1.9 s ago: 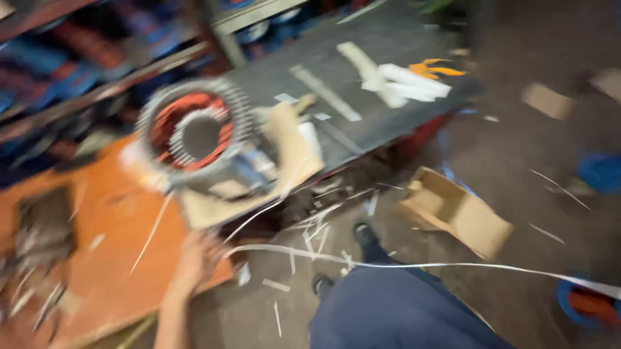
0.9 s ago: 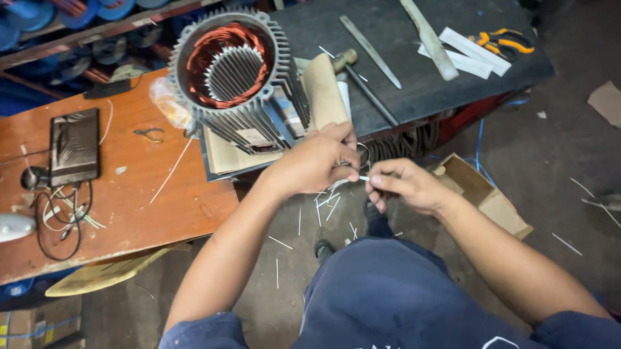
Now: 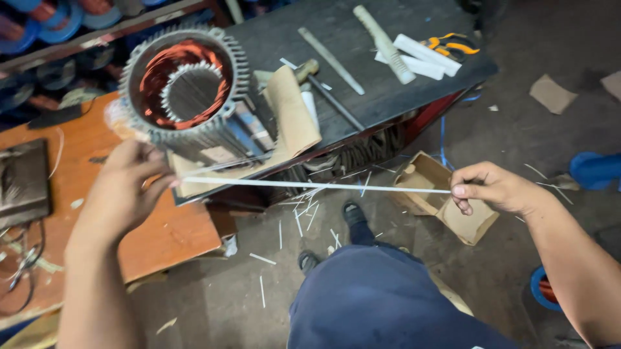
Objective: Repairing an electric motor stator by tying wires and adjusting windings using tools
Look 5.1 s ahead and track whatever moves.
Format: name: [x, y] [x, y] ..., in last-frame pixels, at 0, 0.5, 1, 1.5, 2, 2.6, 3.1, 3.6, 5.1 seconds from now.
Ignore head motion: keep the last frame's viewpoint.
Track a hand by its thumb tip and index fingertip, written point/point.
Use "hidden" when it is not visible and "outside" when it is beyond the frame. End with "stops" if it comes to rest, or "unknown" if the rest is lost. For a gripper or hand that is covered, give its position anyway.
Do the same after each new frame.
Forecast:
long white binding tape: [315, 185] [348, 196] [390, 231] [303, 262] [202, 300] [195, 250] [158, 254] [160, 288] [151, 229]
left hand: [180, 178]/[172, 173] [165, 185]/[163, 181] [196, 213]/[195, 199] [293, 261]/[316, 266] [123, 277]/[146, 271] [9, 204]/[46, 197] [62, 242]/[88, 244] [154, 301]/[167, 308] [77, 185]/[87, 185]
right hand: [452, 191]/[462, 205] [543, 211]/[559, 230] unknown

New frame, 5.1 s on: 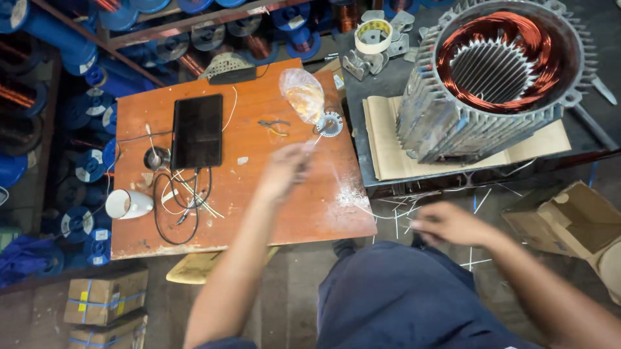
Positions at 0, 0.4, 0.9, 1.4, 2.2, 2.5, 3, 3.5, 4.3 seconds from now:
long white binding tape: [364, 208] [390, 198] [374, 215] [356, 213] [353, 215] [346, 215] [348, 202] [371, 191] [367, 187]
left hand: [310, 150]/[313, 152] [380, 207]/[386, 205] [372, 225]/[372, 220] [354, 217]/[350, 213] [351, 215]/[352, 215] [309, 208]/[314, 210] [229, 197]/[229, 201] [330, 166]/[328, 168] [360, 188]/[359, 196]
right hand: [414, 225]/[422, 235] [390, 197]/[385, 202] [381, 212]/[376, 218] [365, 211]/[359, 216] [363, 220]/[362, 224] [384, 223]/[386, 231] [463, 209]/[469, 215] [393, 228]/[406, 233] [372, 182]/[370, 182]

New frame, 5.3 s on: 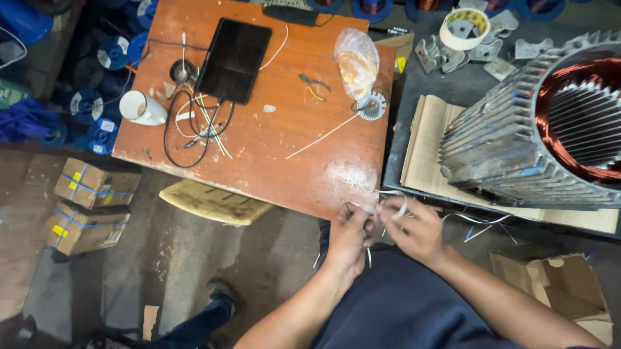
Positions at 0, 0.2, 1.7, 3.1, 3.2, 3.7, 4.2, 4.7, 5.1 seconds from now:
long white binding tape: [378, 203] [374, 208] outside [618, 166] [617, 171] outside [611, 177] outside outside
left hand: [373, 207]/[365, 211] [366, 211]/[361, 212] [491, 186]/[480, 188] [601, 174]/[570, 78] [607, 182]/[580, 74] [598, 173]/[572, 87] [586, 175]/[561, 88] [588, 174]/[584, 76] [577, 167]/[573, 81]
right hand: [383, 218]/[380, 212] [382, 215]/[376, 207] outside outside outside outside outside outside outside

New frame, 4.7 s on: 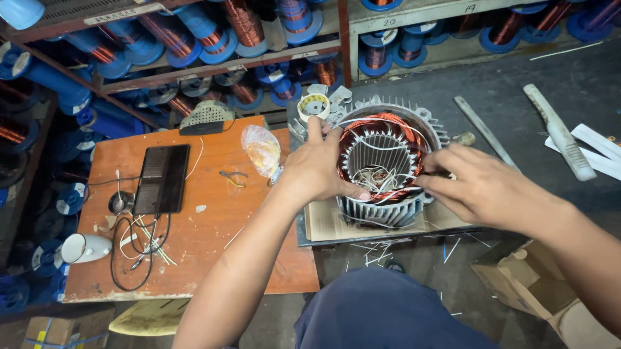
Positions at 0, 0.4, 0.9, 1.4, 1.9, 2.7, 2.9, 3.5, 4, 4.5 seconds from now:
long white binding tape: [396, 191] [395, 183] [389, 183] [352, 101] [402, 117] [422, 157] [422, 158] [404, 191] [404, 186] [403, 182]
left hand: [369, 202]/[346, 136] [365, 198]/[343, 141] [365, 198]/[342, 133] [357, 198]/[340, 111] [385, 198]/[335, 132] [380, 223]/[334, 162] [381, 211]/[341, 152] [380, 207]/[338, 150] [386, 205]/[338, 151] [385, 204]/[341, 150]
right hand: [433, 195]/[421, 184] [445, 187]/[423, 173] [398, 140]/[383, 131] [358, 138]/[365, 119] [459, 114]/[444, 125] [437, 205]/[390, 117] [436, 192]/[390, 113] [425, 186]/[399, 116] [426, 181]/[407, 116] [420, 173]/[405, 117]

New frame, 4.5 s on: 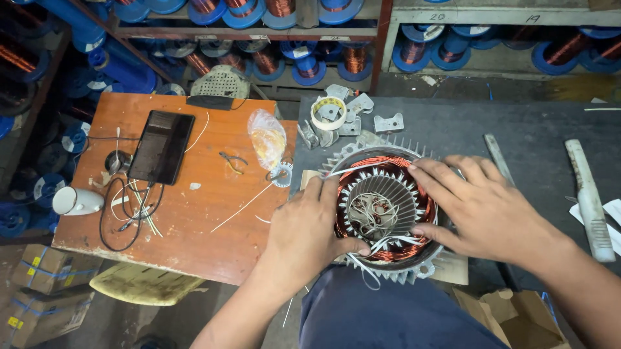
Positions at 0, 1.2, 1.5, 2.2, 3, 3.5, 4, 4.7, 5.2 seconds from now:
long white binding tape: [393, 240] [396, 233] [391, 237] [393, 257] [392, 260] [400, 263] [433, 256] [435, 237] [445, 222]
left hand: [369, 256]/[335, 187] [356, 264]/[362, 240] [356, 266]/[363, 248] [350, 271]/[368, 262] [353, 267]/[354, 259] [355, 265]/[373, 260] [322, 250]/[346, 237] [344, 253]/[362, 246] [333, 250]/[344, 249]
right hand: [414, 235]/[414, 168] [464, 246]/[440, 229] [417, 238]/[405, 216] [444, 277]/[428, 246] [387, 293]/[385, 273] [431, 287]/[409, 255] [449, 273]/[428, 246] [473, 239]/[452, 214] [486, 210]/[461, 191]

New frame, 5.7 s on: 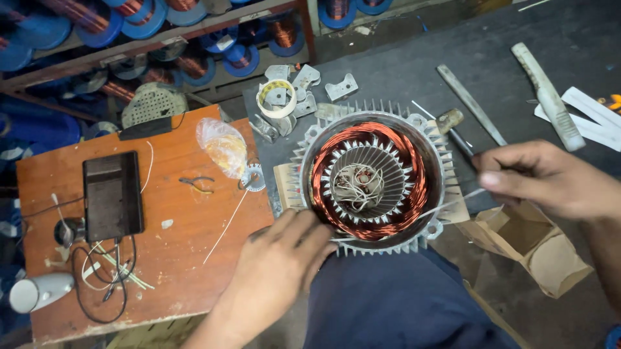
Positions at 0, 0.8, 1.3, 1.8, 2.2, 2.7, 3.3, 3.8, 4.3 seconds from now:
long white binding tape: [427, 213] [437, 197] [434, 201] [434, 196] [347, 245] [403, 272] [423, 253] [439, 237] [427, 250]
left hand: [335, 244]/[325, 238] [301, 245]/[313, 256] [264, 251]/[294, 273] [268, 234]/[288, 259] [300, 263]/[325, 286] [377, 340]/[369, 313] [447, 289]/[425, 245] [472, 271]/[454, 233] [428, 259]/[443, 280]
right hand: [481, 183]/[510, 197] [489, 158]/[510, 148] [492, 160]/[517, 139] [484, 142]/[517, 130] [533, 197]/[554, 181] [471, 338]/[480, 343] [464, 280]/[455, 265] [476, 250]/[464, 229] [442, 262]/[440, 250]

